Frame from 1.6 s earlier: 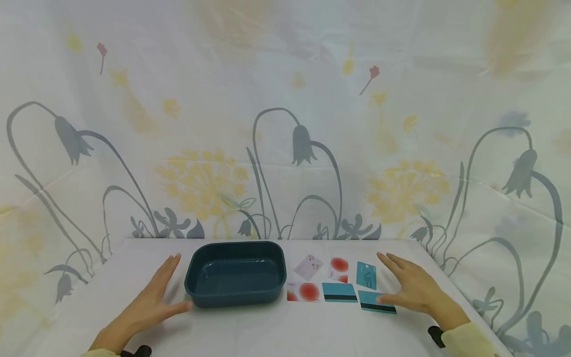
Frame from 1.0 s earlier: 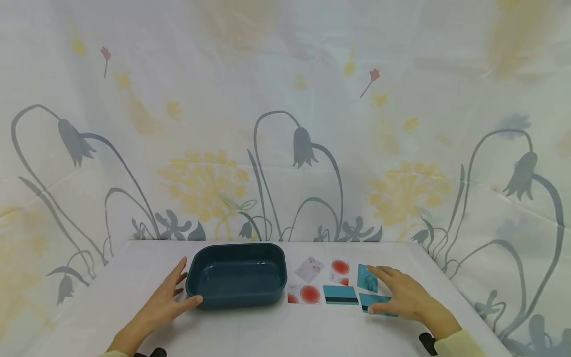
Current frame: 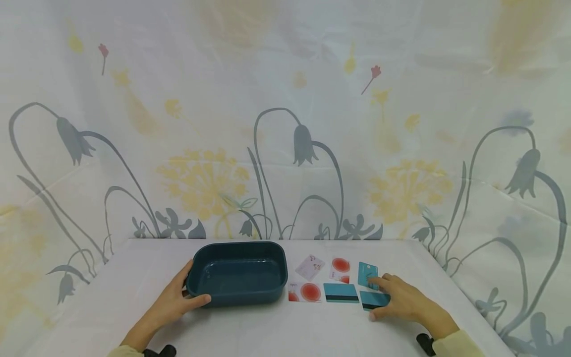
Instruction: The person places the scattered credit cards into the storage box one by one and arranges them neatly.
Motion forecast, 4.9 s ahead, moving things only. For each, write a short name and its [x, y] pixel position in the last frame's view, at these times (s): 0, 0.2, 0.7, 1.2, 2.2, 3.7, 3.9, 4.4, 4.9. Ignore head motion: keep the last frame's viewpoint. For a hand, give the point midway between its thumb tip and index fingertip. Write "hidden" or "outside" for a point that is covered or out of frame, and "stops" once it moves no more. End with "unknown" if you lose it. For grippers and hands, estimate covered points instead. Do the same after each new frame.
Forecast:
teal credit card with black stripe: [377, 301] [377, 301] [377, 302] [378, 302] [379, 303] [339, 280] [332, 277] [312, 267] [291, 260]
right hand: [370, 297] [370, 300] [371, 302] [374, 302] [380, 304] [339, 279] [333, 277] [313, 269] [293, 260]

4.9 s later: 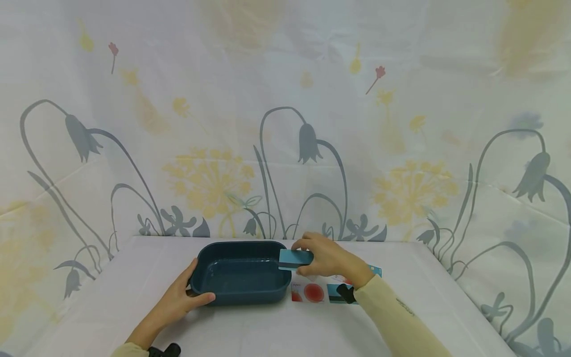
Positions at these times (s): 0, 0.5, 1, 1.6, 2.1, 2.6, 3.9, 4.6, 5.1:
teal credit card with black stripe: [295, 260] [272, 253] [249, 251] [233, 253] [226, 262] [226, 268] stops
right hand: [297, 261] [274, 253] [252, 252] [237, 254] [230, 261] [229, 268] [230, 265] [241, 253] [255, 255]

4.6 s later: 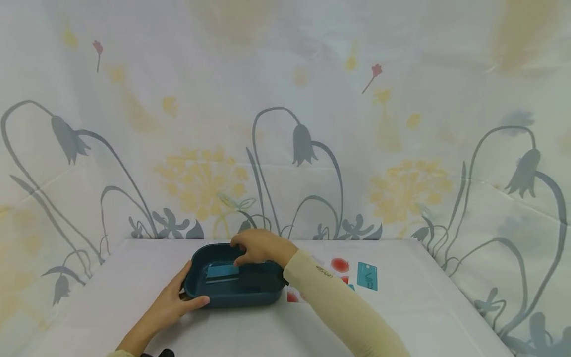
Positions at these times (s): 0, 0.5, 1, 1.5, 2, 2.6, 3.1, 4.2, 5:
right hand: [235, 255] [250, 256] [280, 260] [316, 258] [344, 263] [356, 271] [359, 277] [364, 278] [370, 276]

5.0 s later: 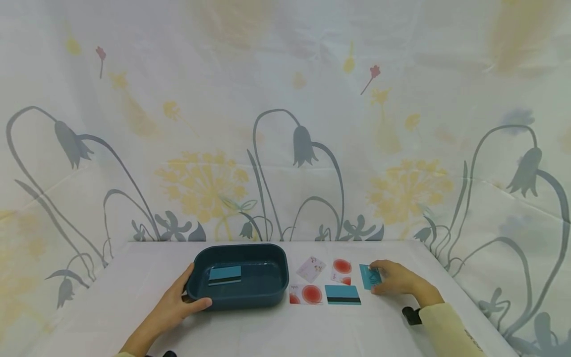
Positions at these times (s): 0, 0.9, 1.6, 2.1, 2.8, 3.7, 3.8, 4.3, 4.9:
teal VIP card: [371, 277] [373, 275] [375, 276] [375, 277] [376, 277] [375, 277] [375, 277] [371, 270] [349, 260]
right hand: [372, 277] [374, 276] [378, 278] [377, 278] [378, 278] [379, 278] [379, 278] [374, 270] [352, 261]

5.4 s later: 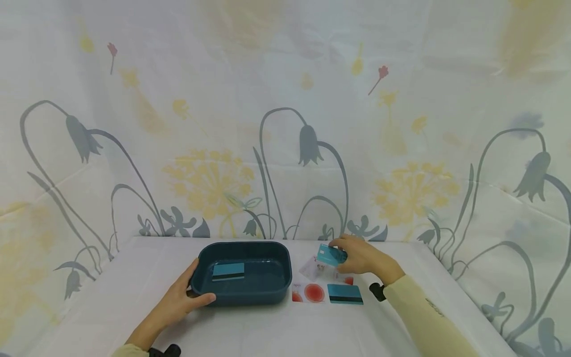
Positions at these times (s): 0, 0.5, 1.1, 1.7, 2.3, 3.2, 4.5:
teal VIP card: [331, 256] [311, 250] [289, 246] [271, 251] [262, 259] [260, 269] [260, 270]
right hand: [335, 257] [314, 251] [293, 247] [275, 252] [266, 259] [265, 267] [264, 269]

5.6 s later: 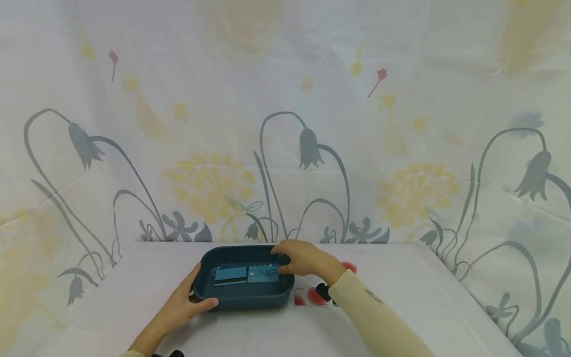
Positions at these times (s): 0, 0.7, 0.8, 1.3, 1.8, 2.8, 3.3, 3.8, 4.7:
teal credit card with black stripe: [336, 302] [336, 302] [336, 302] [336, 302] [336, 302] [348, 297] [350, 296] [352, 296] [342, 290]
right hand: [278, 263] [308, 262] [312, 264] [330, 274] [342, 290] [353, 297] [352, 297] [354, 291] [349, 283]

